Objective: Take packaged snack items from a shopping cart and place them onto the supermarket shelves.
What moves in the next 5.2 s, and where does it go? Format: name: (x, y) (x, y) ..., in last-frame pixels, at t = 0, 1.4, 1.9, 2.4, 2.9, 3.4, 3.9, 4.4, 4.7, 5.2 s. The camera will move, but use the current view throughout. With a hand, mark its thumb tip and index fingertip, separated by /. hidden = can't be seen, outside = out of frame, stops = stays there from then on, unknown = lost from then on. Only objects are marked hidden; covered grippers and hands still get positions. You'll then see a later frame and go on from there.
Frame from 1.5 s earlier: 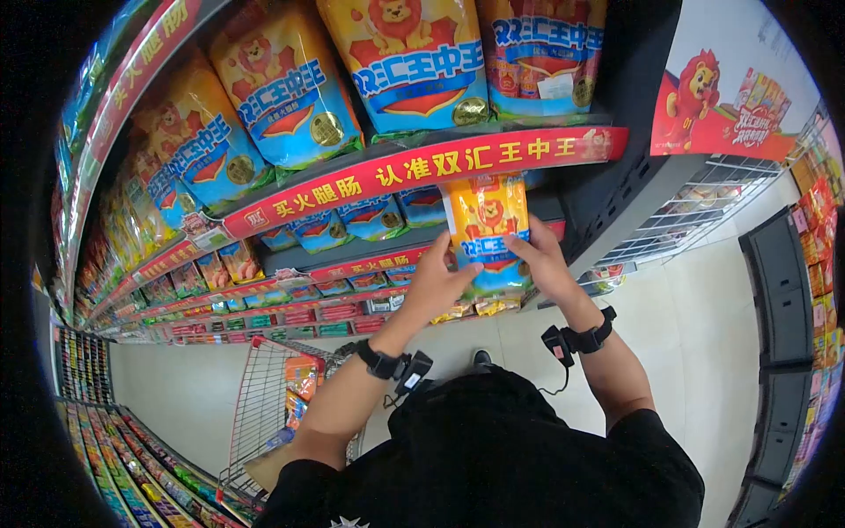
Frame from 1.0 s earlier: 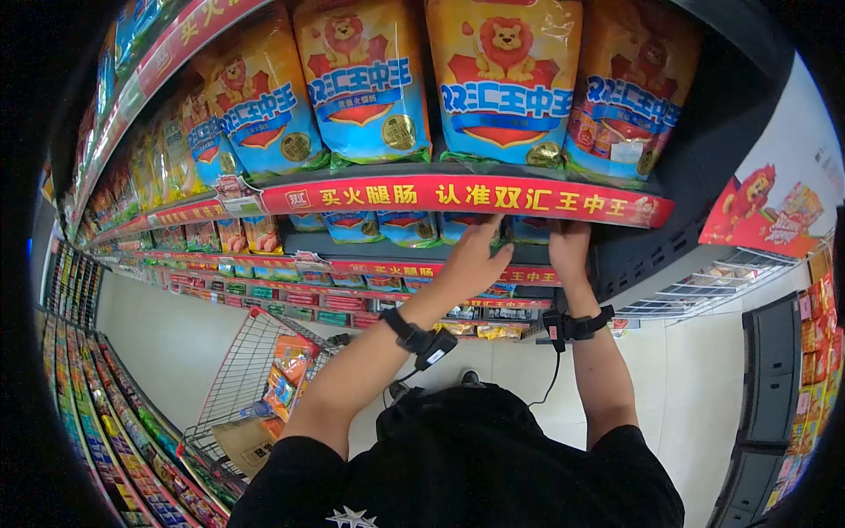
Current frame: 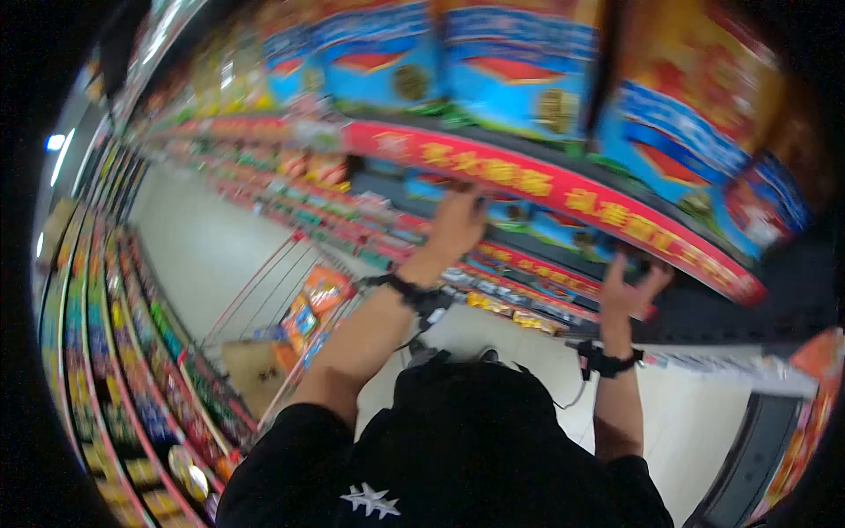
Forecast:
orange and blue sausage pack: hidden (331, 346) (331, 346) (355, 336) (367, 338) (351, 325) (339, 331) (280, 274) (328, 288) (471, 302)
left hand: (482, 204)/(489, 189) (324, 392)/(323, 378) (340, 376)/(347, 374) (370, 346)/(368, 336) (377, 339)/(377, 339) (367, 330)/(366, 331) (344, 333)/(345, 335) (277, 296)/(283, 301) (299, 323)/(306, 321) (428, 328)/(447, 294)
right hand: (623, 253)/(647, 246) (376, 336)/(374, 336) (366, 342)/(364, 343) (397, 367)/(396, 368) (401, 365)/(399, 366) (405, 363)/(404, 362) (395, 350)/(393, 349) (357, 324)/(359, 324) (378, 293)/(360, 295) (481, 314)/(500, 286)

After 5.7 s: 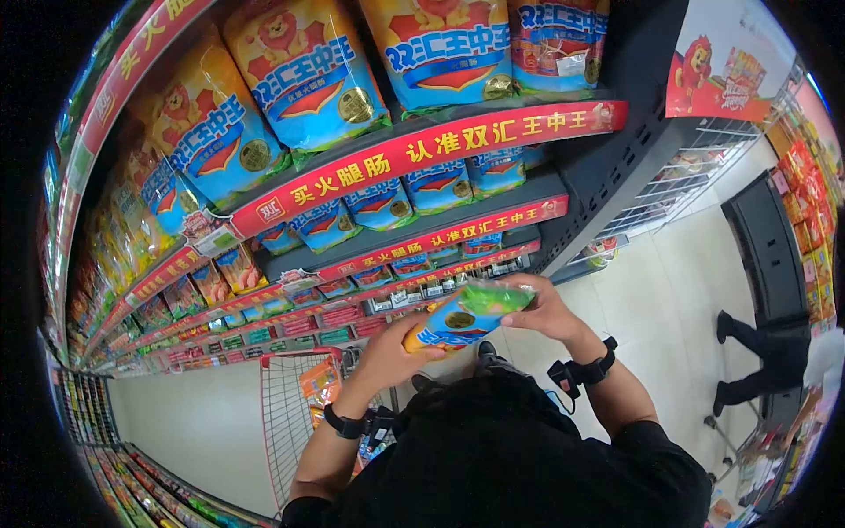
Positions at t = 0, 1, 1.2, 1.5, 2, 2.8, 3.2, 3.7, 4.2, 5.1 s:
orange and blue sausage pack: (467, 317) (439, 294) (420, 301) (390, 304) (312, 290) (275, 275) (281, 267) (288, 264) (302, 281) (302, 281)
left hand: (442, 353)/(431, 318) (425, 316)/(432, 306) (407, 324)/(414, 310) (376, 332)/(382, 317) (304, 314)/(295, 295) (269, 278)/(246, 264) (277, 271)/(248, 260) (292, 247)/(261, 240) (289, 332)/(262, 318) (364, 480)/(365, 480)
right hand: (502, 322)/(493, 291) (487, 290)/(458, 294) (459, 293)/(433, 303) (428, 297)/(409, 307) (335, 316)/(338, 296) (290, 295)/(279, 254) (317, 294)/(304, 271) (400, 250)/(397, 246) (413, 270)/(410, 267) (373, 418)/(370, 418)

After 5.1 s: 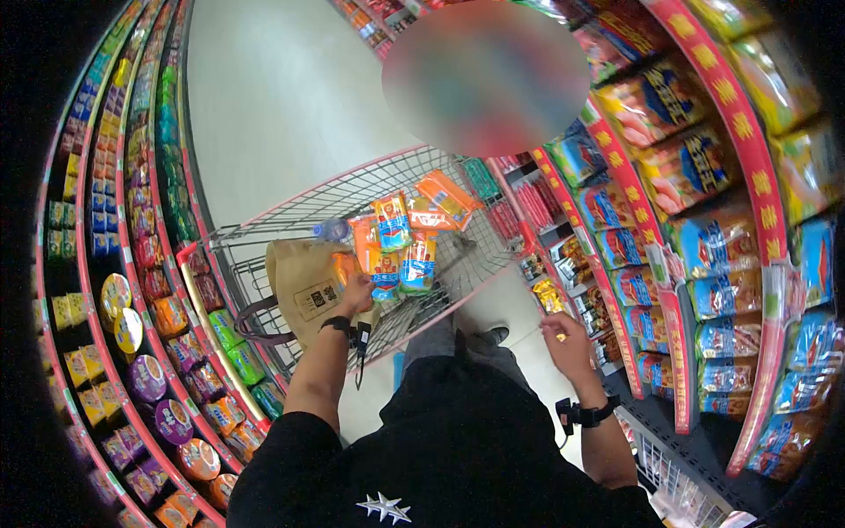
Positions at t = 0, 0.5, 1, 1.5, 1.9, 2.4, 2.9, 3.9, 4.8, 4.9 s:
orange and blue sausage pack: (347, 269) (347, 279) (355, 281) (347, 279) (383, 243) (606, 330) (690, 412) (701, 415) (747, 418) (752, 423)
left hand: (372, 283)/(369, 280) (358, 291)/(359, 298) (374, 301)/(372, 298) (371, 283)/(372, 285) (387, 250)/(388, 251) (586, 362)/(581, 355) (664, 428)/(678, 417) (702, 427)/(706, 411) (735, 414)/(747, 398) (741, 410)/(754, 395)
right hand: (551, 327)/(550, 323) (481, 327)/(479, 322) (484, 338)/(482, 334) (478, 337)/(479, 333) (497, 309)/(495, 303) (595, 351)/(592, 324) (691, 435)/(698, 398) (708, 405)/(701, 374) (737, 419)/(745, 422) (743, 425)/(756, 432)

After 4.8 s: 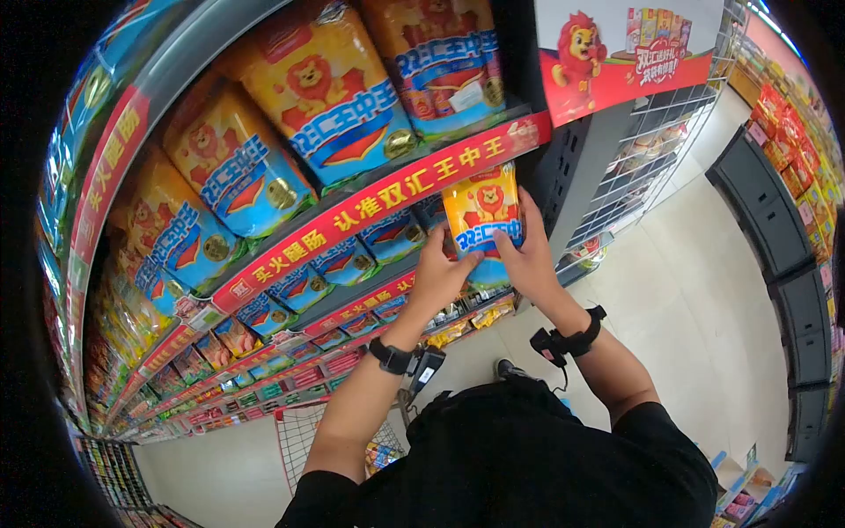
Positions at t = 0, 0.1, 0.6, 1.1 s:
orange and blue sausage pack: (485, 224) (492, 206) (488, 210) (473, 213)
left hand: (481, 252)/(464, 225) (487, 226)/(468, 201) (484, 205)/(467, 181) (463, 228)/(457, 210)
right hand: (498, 235)/(517, 196) (502, 223)/(521, 175) (487, 236)/(495, 186) (486, 216)/(490, 184)

